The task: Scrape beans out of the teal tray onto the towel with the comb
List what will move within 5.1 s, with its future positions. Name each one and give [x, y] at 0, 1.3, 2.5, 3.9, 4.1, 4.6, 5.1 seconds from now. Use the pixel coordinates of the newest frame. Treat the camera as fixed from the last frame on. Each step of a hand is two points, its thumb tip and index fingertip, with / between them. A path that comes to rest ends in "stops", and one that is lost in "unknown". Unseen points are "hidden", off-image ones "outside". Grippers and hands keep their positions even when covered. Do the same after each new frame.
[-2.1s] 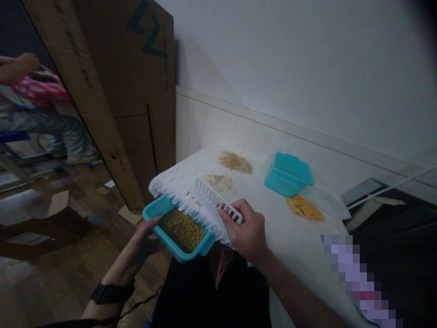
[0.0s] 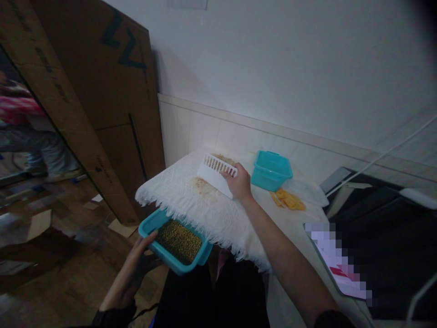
teal tray of beans: [176, 241] [173, 240] [172, 239] [172, 239] [172, 239] [164, 234] [163, 232]
white plastic comb scraper: [217, 175] [203, 180] [197, 185] [193, 185] [192, 189] [189, 189] [188, 190]
left hand: [158, 229]/[158, 227] [154, 230]/[155, 227] [152, 229]/[153, 226] [152, 229]/[154, 226] [152, 229]/[154, 225] [144, 224]/[150, 221] [143, 220]/[148, 220]
right hand: [222, 172]/[229, 172] [207, 180]/[215, 181] [201, 185]/[209, 187] [199, 183]/[206, 186] [198, 186]/[204, 188] [194, 187]/[201, 189] [193, 188]/[199, 190]

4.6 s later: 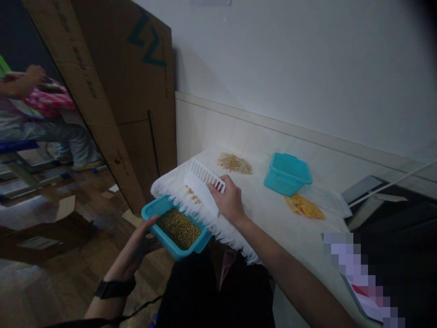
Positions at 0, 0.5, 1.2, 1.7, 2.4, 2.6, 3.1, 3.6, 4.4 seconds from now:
teal tray of beans: [176, 228] [176, 226] [177, 229] [178, 229] [174, 229] [171, 228] [167, 226] stops
white plastic comb scraper: [204, 186] [203, 187] [223, 208] [217, 211] [214, 202] [210, 202] [207, 199] [208, 196] [198, 189]
left hand: [159, 216]/[163, 214] [158, 212]/[162, 212] [158, 216]/[164, 216] [159, 218]/[164, 217] [155, 216]/[161, 216] [153, 216]/[159, 215] [148, 215]/[153, 215] [147, 215]/[152, 215] [148, 212]/[154, 211]
right hand: [209, 184]/[216, 186] [208, 185]/[214, 187] [229, 210]/[233, 216] [225, 213]/[229, 220] [220, 204]/[224, 209] [217, 203]/[220, 208] [212, 201]/[215, 206] [214, 196]/[217, 200] [204, 191]/[208, 194]

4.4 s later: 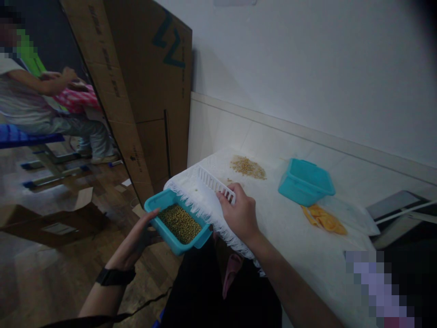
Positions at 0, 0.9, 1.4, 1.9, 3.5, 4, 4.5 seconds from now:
teal tray of beans: [178, 222] [190, 233] [195, 237] [194, 237] hidden hidden hidden
white plastic comb scraper: [214, 191] [247, 173] [243, 175] [243, 176] [231, 175] [220, 172] [220, 189]
left hand: [161, 210]/[166, 209] [174, 222]/[175, 223] [179, 224]/[178, 224] [177, 224]/[178, 224] unknown
right hand: [220, 194]/[224, 197] [251, 171]/[257, 172] [246, 173]/[251, 172] [247, 173]/[253, 173] [233, 171]/[239, 171] [224, 169]/[231, 171] [227, 184]/[233, 186]

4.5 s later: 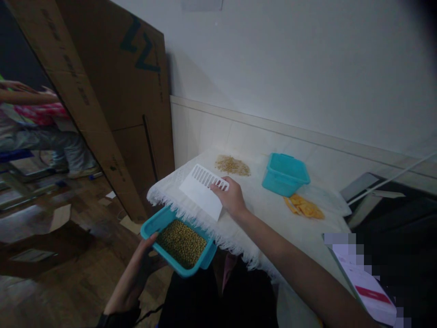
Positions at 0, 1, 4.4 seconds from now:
white plastic comb scraper: [203, 190] [253, 204] [228, 195]
right hand: [210, 186]/[216, 187] [261, 203]/[265, 207] [235, 196]/[239, 200]

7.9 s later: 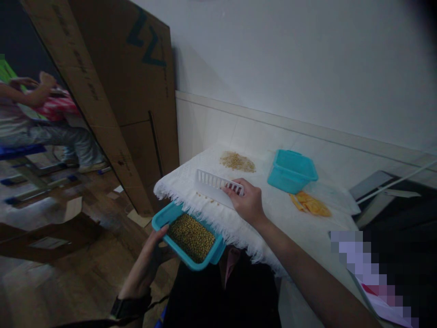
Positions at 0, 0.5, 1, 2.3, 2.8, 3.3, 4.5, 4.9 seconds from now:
white plastic comb scraper: [218, 189] [221, 189] [231, 187] [215, 186] [233, 193] [241, 210] [222, 211] [208, 198]
right hand: [224, 187]/[227, 190] [226, 187]/[229, 189] [237, 183]/[243, 185] [221, 183]/[225, 186] [238, 191]/[241, 195] [247, 212]/[248, 215] [231, 209]/[231, 212] [216, 199]/[213, 201]

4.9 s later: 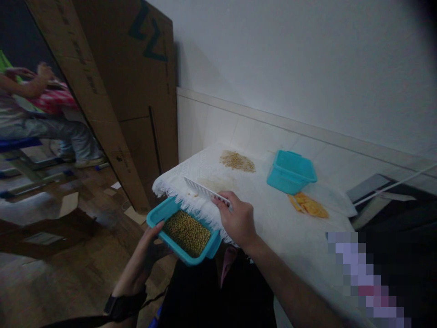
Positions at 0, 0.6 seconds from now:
white plastic comb scraper: [207, 197] [223, 214]
right hand: [215, 198]/[212, 200] [238, 213]/[246, 207]

